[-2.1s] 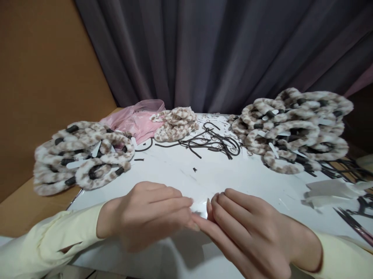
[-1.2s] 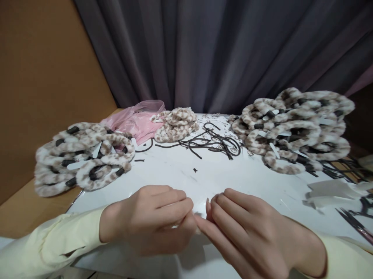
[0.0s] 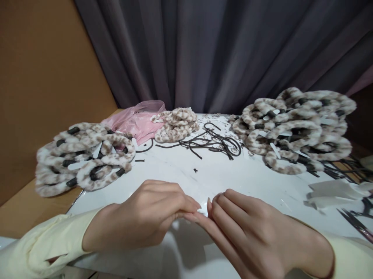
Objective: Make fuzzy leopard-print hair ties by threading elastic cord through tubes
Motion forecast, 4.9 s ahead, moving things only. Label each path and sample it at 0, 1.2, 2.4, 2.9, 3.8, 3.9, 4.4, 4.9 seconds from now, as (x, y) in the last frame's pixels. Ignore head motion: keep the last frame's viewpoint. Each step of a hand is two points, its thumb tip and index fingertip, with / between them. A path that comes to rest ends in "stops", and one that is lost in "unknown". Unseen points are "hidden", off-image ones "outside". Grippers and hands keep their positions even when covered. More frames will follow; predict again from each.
left hand: (188, 211)/(202, 217) (194, 177)/(205, 184) (231, 187)/(236, 195) (231, 187)/(233, 189) (229, 181)/(233, 189) (229, 182)/(231, 189) (227, 182)/(229, 185) (229, 178)/(232, 189)
right hand: (213, 237)/(193, 213) (220, 198)/(192, 194) (239, 186)/(226, 174) (237, 182)/(230, 171) (236, 183)/(218, 170) (235, 184)/(215, 170) (237, 182)/(222, 168) (235, 183)/(215, 171)

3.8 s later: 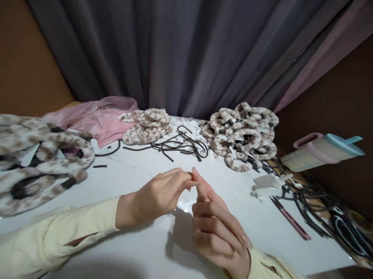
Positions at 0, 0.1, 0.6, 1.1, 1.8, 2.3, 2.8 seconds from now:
left hand: (192, 183)/(195, 190) (192, 184)/(194, 190) (190, 184)/(192, 187) (192, 180)/(195, 190) (169, 138)/(173, 138) (146, 111)/(144, 108) (147, 115)/(145, 114)
right hand: (200, 183)/(184, 172) (200, 184)/(183, 172) (201, 182)/(187, 171) (199, 183)/(182, 174) (204, 150)/(191, 136) (223, 155)/(220, 156) (162, 118)/(162, 123)

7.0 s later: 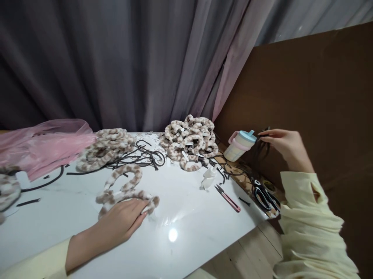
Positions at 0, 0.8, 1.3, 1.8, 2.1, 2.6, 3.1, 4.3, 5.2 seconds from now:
fuzzy leopard-print tube loop: (128, 201) (131, 202) (130, 212) (130, 212) (130, 212) (130, 212) (130, 212) (141, 206) (143, 204)
bunch of black elastic cords: (222, 160) (197, 129) (184, 145) (170, 159) (158, 157) (150, 159) stops
single black elastic cord: hidden hidden hidden hidden hidden (232, 163) (226, 149) (170, 155) (163, 183)
left hand: (144, 211)/(149, 206) (145, 212)/(148, 210) (185, 163)/(196, 160) (171, 145)/(170, 146) (171, 139)/(170, 136) (193, 173)/(190, 170) (187, 163)/(187, 163) (146, 192)/(141, 196) (148, 208)/(149, 201)

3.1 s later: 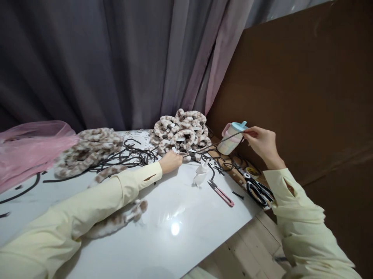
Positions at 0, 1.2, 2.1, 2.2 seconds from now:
fuzzy leopard-print tube loop: (118, 219) (128, 210) (132, 207) (130, 208)
single black elastic cord: (219, 143) (157, 153) (144, 186) (141, 177)
left hand: (178, 160)/(178, 160) (128, 196)/(125, 200) (133, 213)/(134, 204) (132, 215)/(134, 204)
right hand: (244, 135)/(242, 133) (151, 139)/(146, 142) (137, 172)/(134, 173) (135, 195)/(129, 197)

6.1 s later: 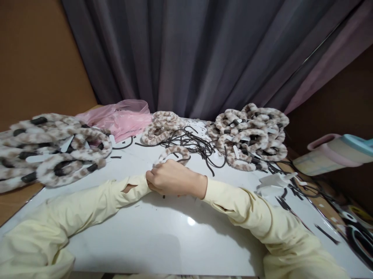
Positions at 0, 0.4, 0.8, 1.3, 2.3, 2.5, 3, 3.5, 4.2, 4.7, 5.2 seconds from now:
fuzzy leopard-print tube loop: hidden (178, 183) (185, 183) (186, 184) (202, 183) (204, 184) (186, 174) (177, 173) (195, 165) (196, 166) (196, 170)
single black elastic cord: (216, 165) (218, 170) (221, 177) (200, 180) (206, 178) (205, 181) (208, 163) (189, 167) (196, 171) (195, 175) (200, 173)
right hand: (150, 181)/(156, 180) (193, 175)/(205, 173) (227, 178)/(218, 183) (203, 178)/(202, 181) (213, 168)/(205, 171) (209, 170)/(200, 173) (219, 171)/(205, 169) (195, 182)/(190, 164) (195, 172)/(199, 178) (198, 172)/(198, 182) (203, 176)/(203, 182)

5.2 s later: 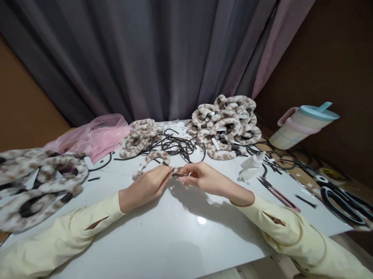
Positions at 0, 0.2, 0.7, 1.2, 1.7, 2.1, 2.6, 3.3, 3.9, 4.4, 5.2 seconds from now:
fuzzy leopard-print tube loop: (174, 172) (180, 182) (180, 186) (181, 181) (179, 181) (176, 178) (177, 179) (179, 179) (178, 183) (181, 196) (178, 186)
single black elastic cord: (177, 175) (185, 176) (202, 203) (178, 172) (179, 173) (173, 167) (174, 166) (175, 166) (175, 168) (178, 182) (173, 173)
left hand: (169, 177)/(174, 177) (174, 185)/(180, 185) (171, 192)/(187, 191) (172, 191)/(183, 187) (176, 198)/(180, 191) (167, 180)/(168, 188) (170, 183)/(170, 191) (171, 184)/(173, 190) (171, 186)/(174, 191) (176, 198)/(173, 204) (174, 191)/(179, 187)
right hand: (179, 177)/(180, 183) (187, 171)/(181, 176) (183, 178)/(178, 174) (181, 194)/(181, 182) (181, 185)/(182, 187) (183, 177)/(180, 166) (188, 176)/(182, 160) (189, 174)/(186, 169) (189, 168)/(185, 170) (183, 182)/(176, 181) (185, 178)/(174, 170)

